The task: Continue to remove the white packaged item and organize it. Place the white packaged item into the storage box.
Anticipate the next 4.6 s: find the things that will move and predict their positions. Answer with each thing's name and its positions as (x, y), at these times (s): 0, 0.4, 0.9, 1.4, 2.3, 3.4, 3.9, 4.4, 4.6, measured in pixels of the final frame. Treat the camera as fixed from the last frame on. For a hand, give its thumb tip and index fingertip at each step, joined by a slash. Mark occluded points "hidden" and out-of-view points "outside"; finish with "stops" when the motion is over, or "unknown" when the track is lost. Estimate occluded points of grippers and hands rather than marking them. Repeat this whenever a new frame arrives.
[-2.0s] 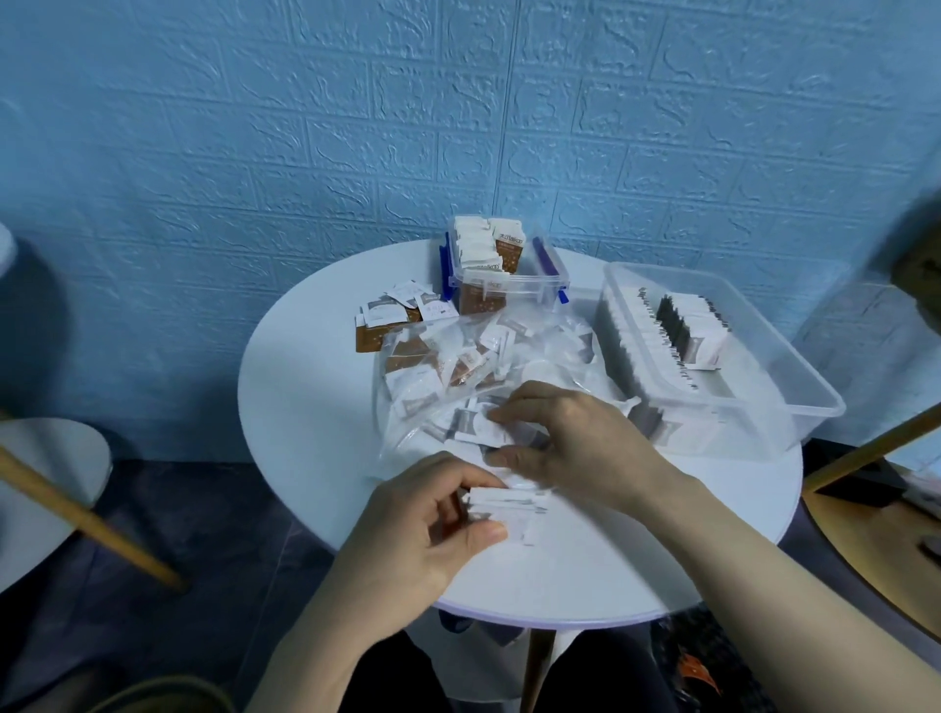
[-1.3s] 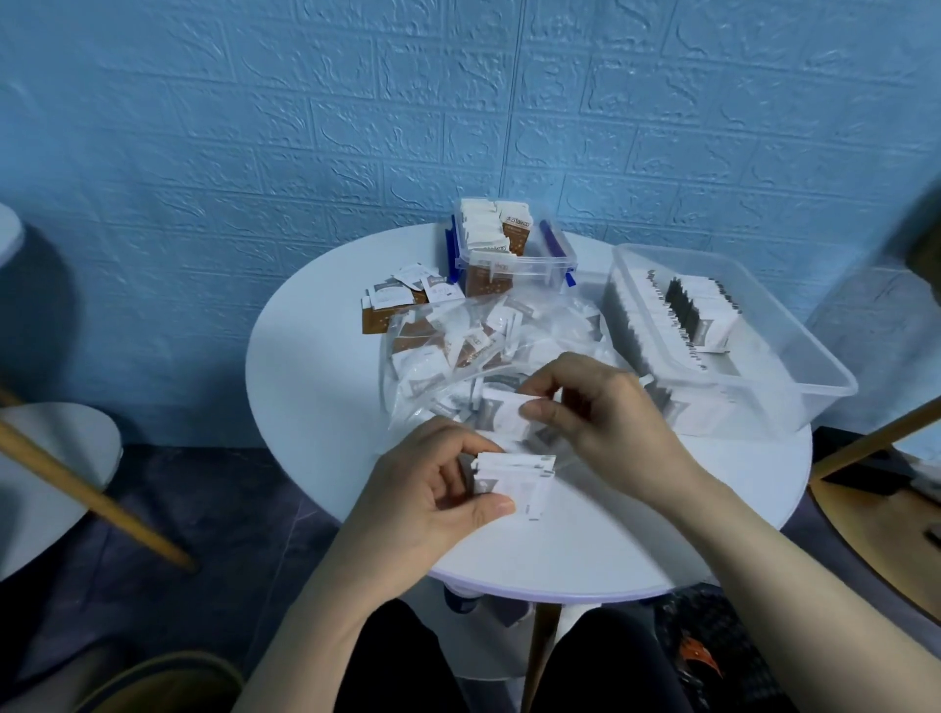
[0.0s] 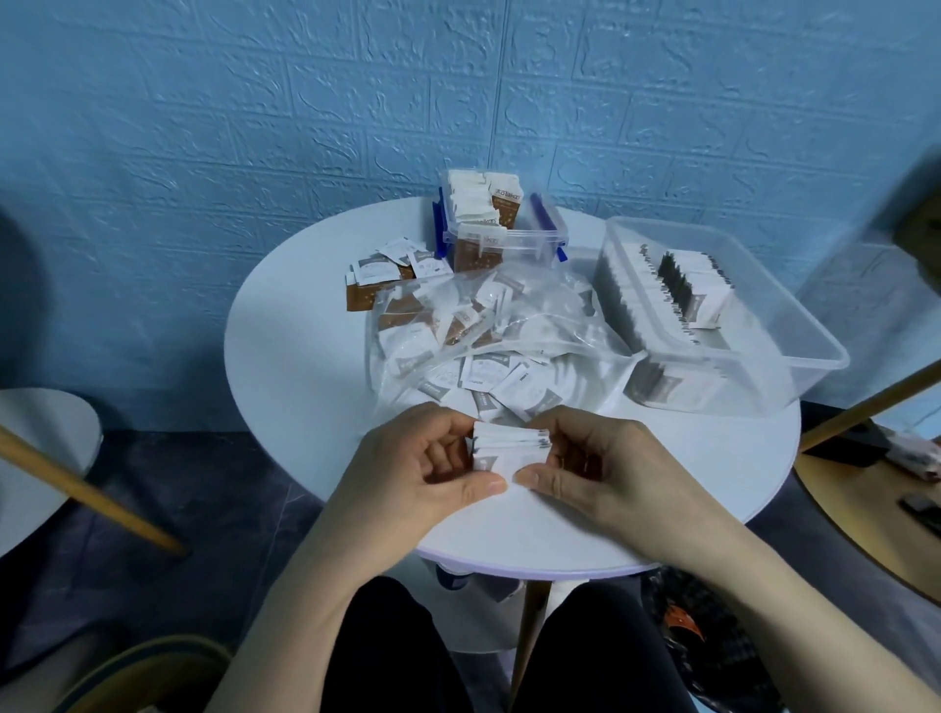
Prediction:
stack of white packets: (509, 448) (553, 457) (788, 274) (711, 313) (698, 328) (718, 307) stops
stack of white packets: hidden hidden hidden hidden hidden hidden hidden (464, 379) (410, 343)
left hand: (504, 486)/(490, 442) (553, 494)/(530, 460) (764, 372)/(717, 311) (726, 383)/(724, 346) (717, 381)/(723, 346) (461, 389)/(474, 382) (492, 420)/(462, 369) (482, 376)/(474, 372) (420, 344)/(417, 344)
right hand: (514, 471)/(524, 456) (555, 469)/(534, 422) (793, 293)/(789, 248) (706, 311)/(696, 282) (690, 320)/(651, 303) (611, 409)/(591, 390) (531, 423)/(547, 359) (489, 409)/(506, 418) (516, 364)/(511, 364)

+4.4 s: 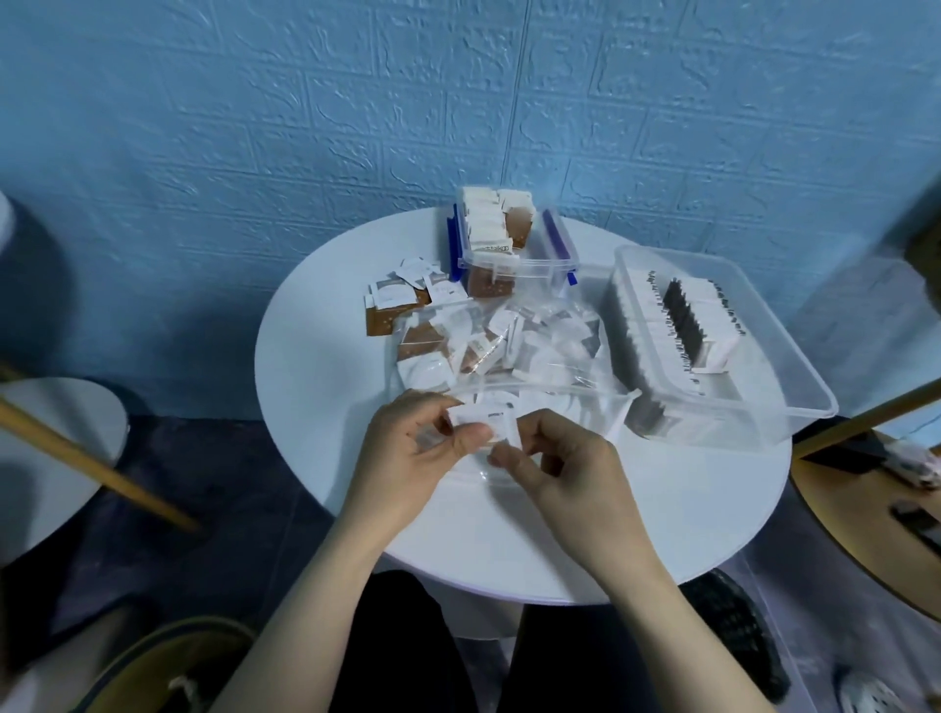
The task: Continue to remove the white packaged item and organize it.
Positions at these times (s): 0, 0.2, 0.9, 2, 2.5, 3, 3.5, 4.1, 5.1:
stack of white packets: (476, 422) (427, 383) (453, 391) (496, 455) (484, 456) (489, 442) (479, 448) (488, 461) (541, 478)
left hand: (493, 422)/(485, 413) (436, 385)/(433, 384) (433, 395)/(446, 378) (491, 460)/(493, 433) (492, 465)/(485, 447) (498, 454)/(471, 446) (487, 454)/(459, 450) (493, 469)/(462, 463) (524, 488)/(516, 472)
right hand: (498, 447)/(514, 457) (524, 402)/(519, 400) (509, 424)/(515, 402) (527, 448)/(526, 392) (537, 416)/(533, 415) (507, 412)/(484, 413) (494, 406)/(439, 403) (477, 422)/(431, 397) (555, 502)/(546, 473)

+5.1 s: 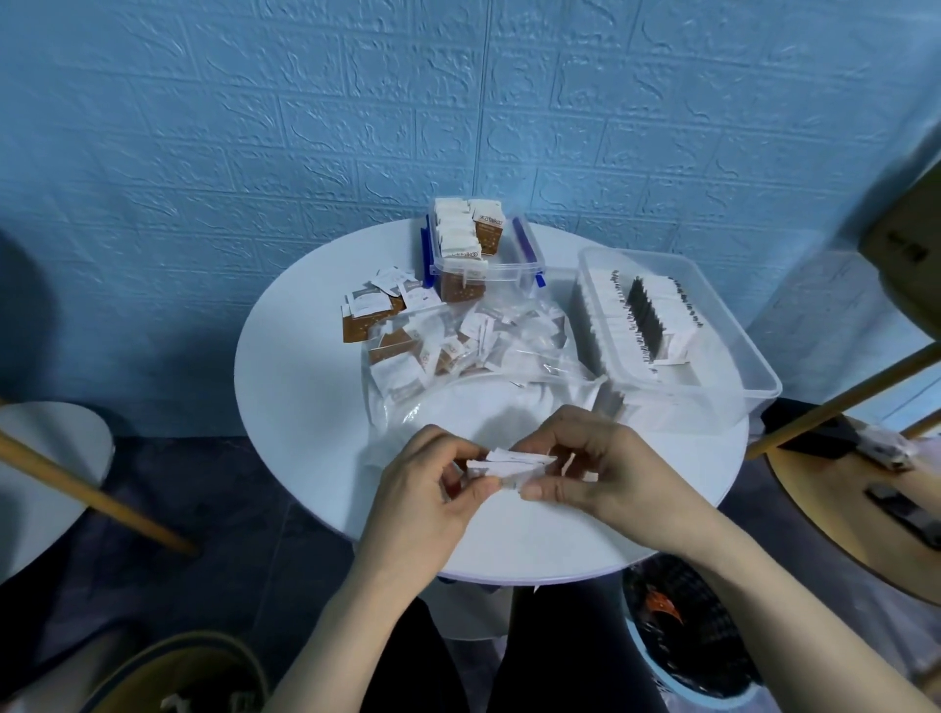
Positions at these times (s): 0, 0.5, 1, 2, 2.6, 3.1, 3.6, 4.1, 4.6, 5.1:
stack of white packets: (509, 466) (468, 422) (408, 314) (386, 218) (375, 246) (373, 216) (402, 281) (398, 298) (378, 265) (413, 395)
clear plastic bag of packets: (473, 370) (473, 370) (460, 374) (460, 328) (453, 344) (469, 326) (449, 349) (464, 349) (454, 354) (462, 364)
left hand: (495, 478)/(486, 462) (472, 432)/(452, 415) (407, 328)/(397, 321) (390, 238)/(373, 224) (387, 266)/(370, 250) (380, 236)/(366, 217) (396, 294)/(378, 263) (386, 311)/(376, 295) (380, 269)/(359, 259) (416, 400)/(402, 384)
right hand: (519, 486)/(511, 460) (532, 416)/(532, 371) (522, 312)/(516, 316) (529, 225)/(529, 229) (542, 273)/(536, 271) (567, 231)/(553, 228) (492, 357)/(484, 353) (435, 359)/(436, 368) (483, 363)/(481, 353) (465, 449)/(462, 403)

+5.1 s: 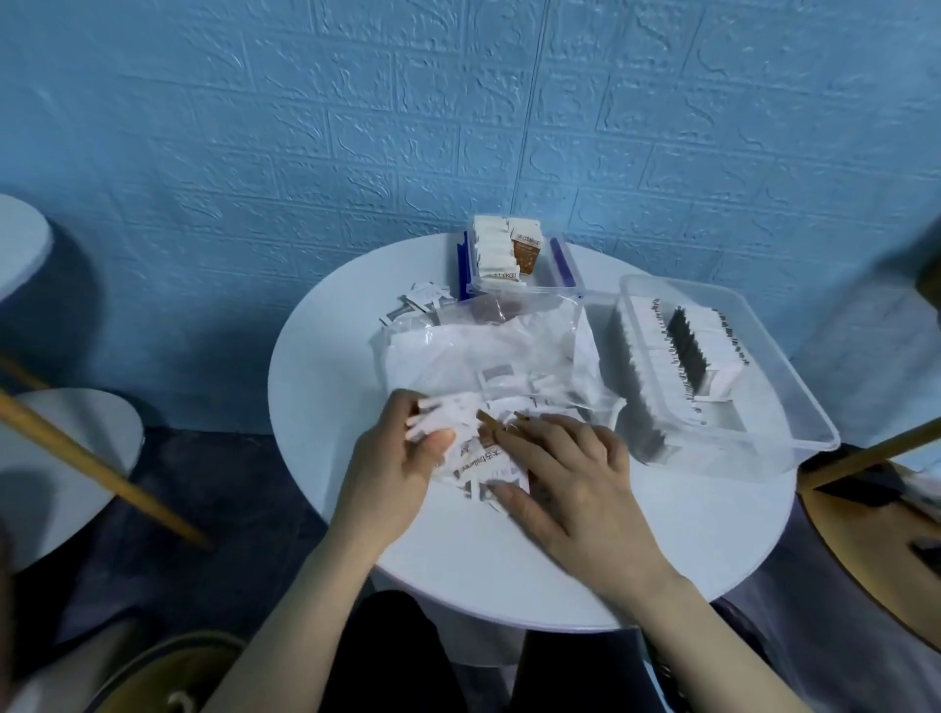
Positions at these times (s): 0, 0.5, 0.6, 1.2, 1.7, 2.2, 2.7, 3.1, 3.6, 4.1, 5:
stack of white packets: (445, 420) (457, 473) (449, 481) (515, 499) (535, 521) (533, 531) (532, 520) (529, 523) (534, 530) (520, 540) (519, 508)
left hand: (448, 425)/(435, 409) (465, 490)/(456, 454) (459, 497)/(445, 463) (516, 518)/(511, 473) (536, 537)/(529, 508) (539, 543)/(530, 512) (534, 541)/(529, 488) (529, 549)/(517, 453) (536, 549)/(512, 506) (514, 556)/(513, 526) (516, 544)/(496, 484)
right hand: (497, 482)/(495, 432) (506, 512)/(500, 471) (499, 501)/(496, 478) (567, 498)/(582, 495) (604, 492)/(607, 478) (548, 493)/(550, 472) (574, 508)/(573, 515) (567, 499)/(571, 512) (562, 508)/(566, 521) (566, 534)/(571, 513) (607, 513)/(616, 495)

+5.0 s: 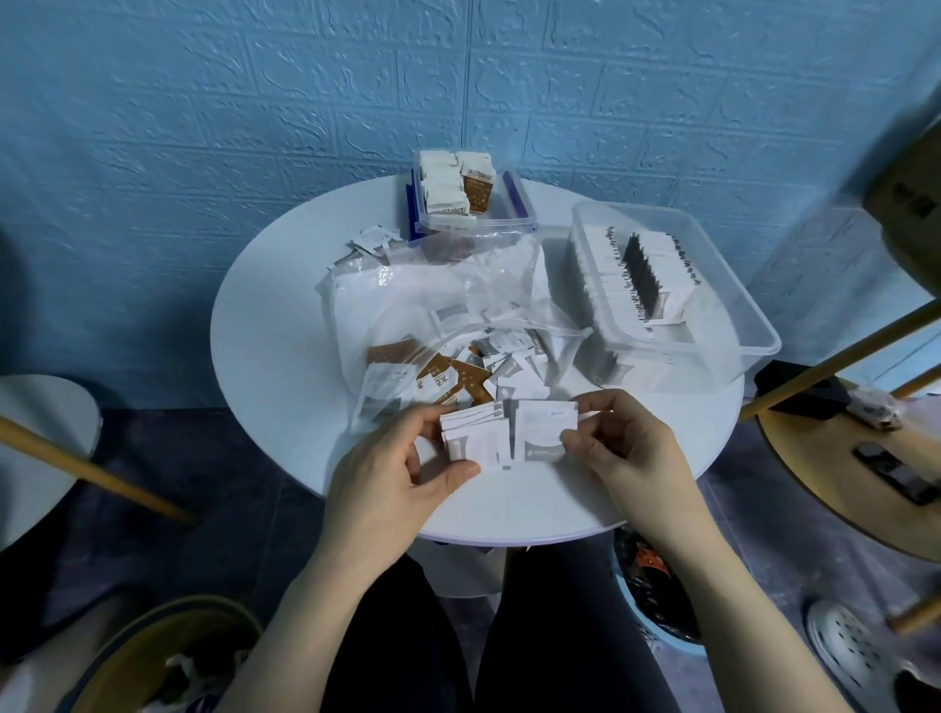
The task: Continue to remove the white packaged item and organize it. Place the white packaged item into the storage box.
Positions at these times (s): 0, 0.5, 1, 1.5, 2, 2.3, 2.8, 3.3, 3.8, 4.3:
stack of white packets: (476, 437) (470, 434) (496, 448) (497, 465) (521, 442) (644, 377) (688, 295) (680, 321) (672, 320) (670, 326)
left hand: (475, 471)/(453, 416) (486, 470)/(454, 434) (496, 486)/(469, 435) (489, 502)/(485, 440) (512, 473)/(466, 472) (624, 420)/(603, 365) (659, 393)/(660, 337) (657, 387)/(663, 334) (655, 386)/(663, 334) (655, 403)/(666, 350)
right hand: (563, 434)/(569, 415) (542, 442)/(551, 429) (503, 473)/(514, 424) (500, 481)/(513, 454) (511, 463)/(499, 420) (627, 400)/(617, 367) (678, 301)/(669, 283) (667, 325)/(641, 275) (673, 317)/(635, 300) (675, 327)/(629, 292)

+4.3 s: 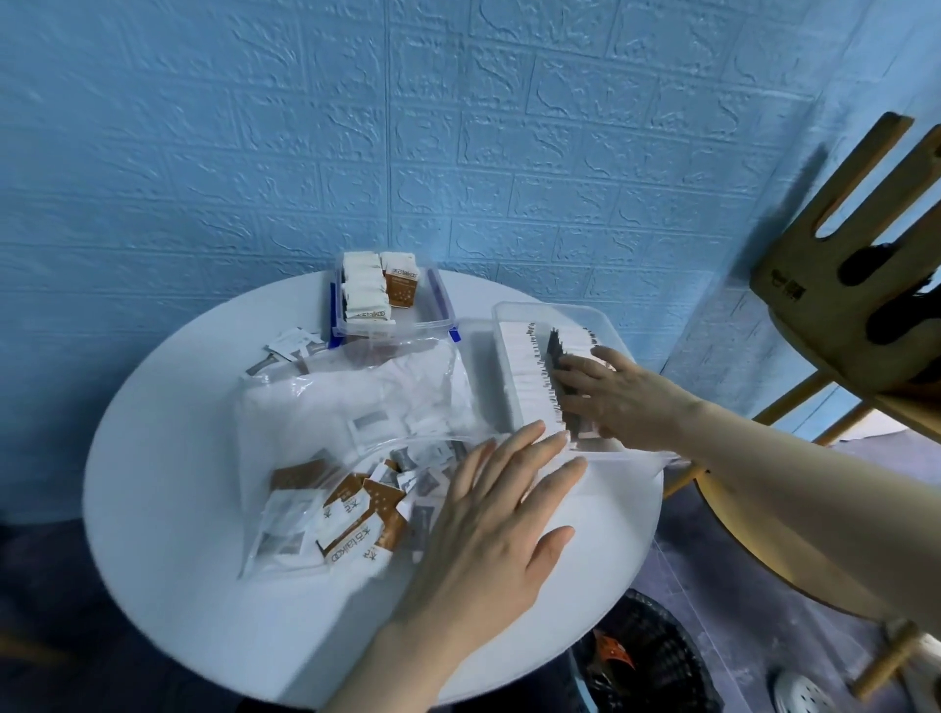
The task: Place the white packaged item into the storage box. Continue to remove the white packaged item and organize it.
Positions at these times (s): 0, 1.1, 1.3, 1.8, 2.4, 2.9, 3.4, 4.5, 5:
stack of white packets: hidden (451, 549) (412, 584) (403, 576) (410, 584) stops
left hand: (568, 523)/(574, 463) (400, 581)/(384, 523) (406, 591)/(378, 593) (393, 597)/(388, 536) (409, 599)/(389, 575) (408, 597)/(387, 578) (412, 600)/(399, 547) (410, 603)/(393, 561) (407, 609)/(386, 575)
right hand: (592, 421)/(547, 388) (452, 557)/(459, 547) (434, 565)/(430, 567) (441, 526)/(451, 523) (417, 527)/(447, 460) (448, 519)/(468, 521) (445, 557)/(412, 531) (463, 549)/(477, 556) (456, 558)/(437, 567)

